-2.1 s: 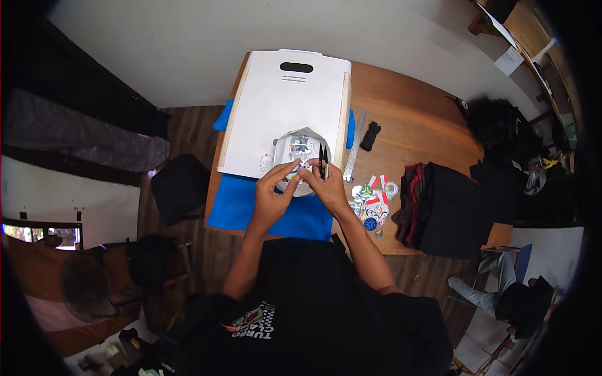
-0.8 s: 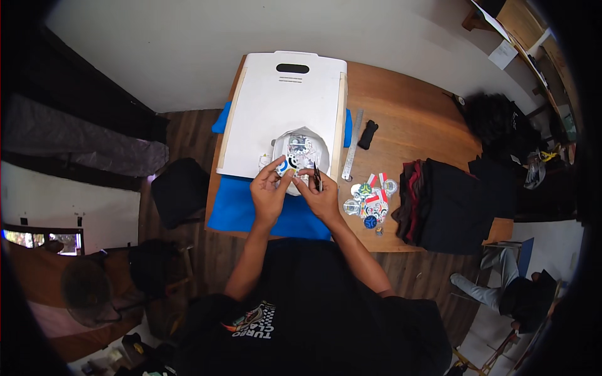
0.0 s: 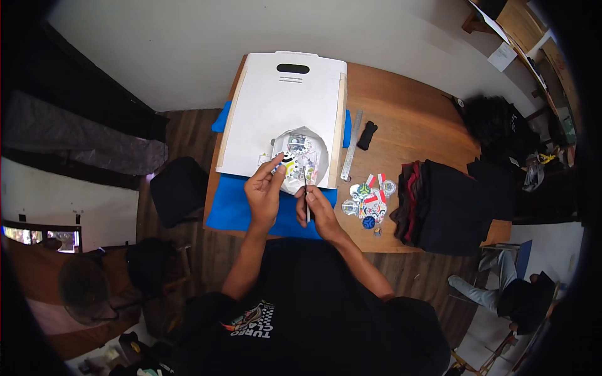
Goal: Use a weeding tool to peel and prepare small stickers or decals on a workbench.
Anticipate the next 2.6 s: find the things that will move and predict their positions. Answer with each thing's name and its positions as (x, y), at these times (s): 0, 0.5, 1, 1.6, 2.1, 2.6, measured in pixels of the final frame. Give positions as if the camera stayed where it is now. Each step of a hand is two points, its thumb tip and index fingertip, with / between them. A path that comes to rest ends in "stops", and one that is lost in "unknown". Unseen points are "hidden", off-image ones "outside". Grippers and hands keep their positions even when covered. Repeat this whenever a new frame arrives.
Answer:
left hand: (281, 168)/(277, 151) (285, 171)/(279, 154) (292, 175)/(285, 157) stops

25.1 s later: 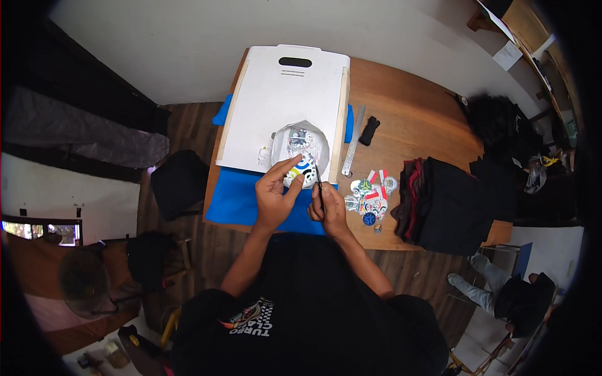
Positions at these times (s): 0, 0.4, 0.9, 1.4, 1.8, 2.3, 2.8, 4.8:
black thread snips: (320, 187) (320, 188) (320, 187) (320, 187) (313, 168) (321, 168) (324, 173) hidden
white sticker with blue, black and yellow print: hidden (302, 172) (302, 172) (299, 170) (282, 164) (297, 174) hidden (297, 169)
right hand: (322, 185)/(309, 195) (322, 185)/(310, 195) (322, 185)/(310, 195) (319, 182)/(306, 183) (315, 173)/(317, 149) (327, 162)/(318, 152) (329, 163)/(322, 151) unknown

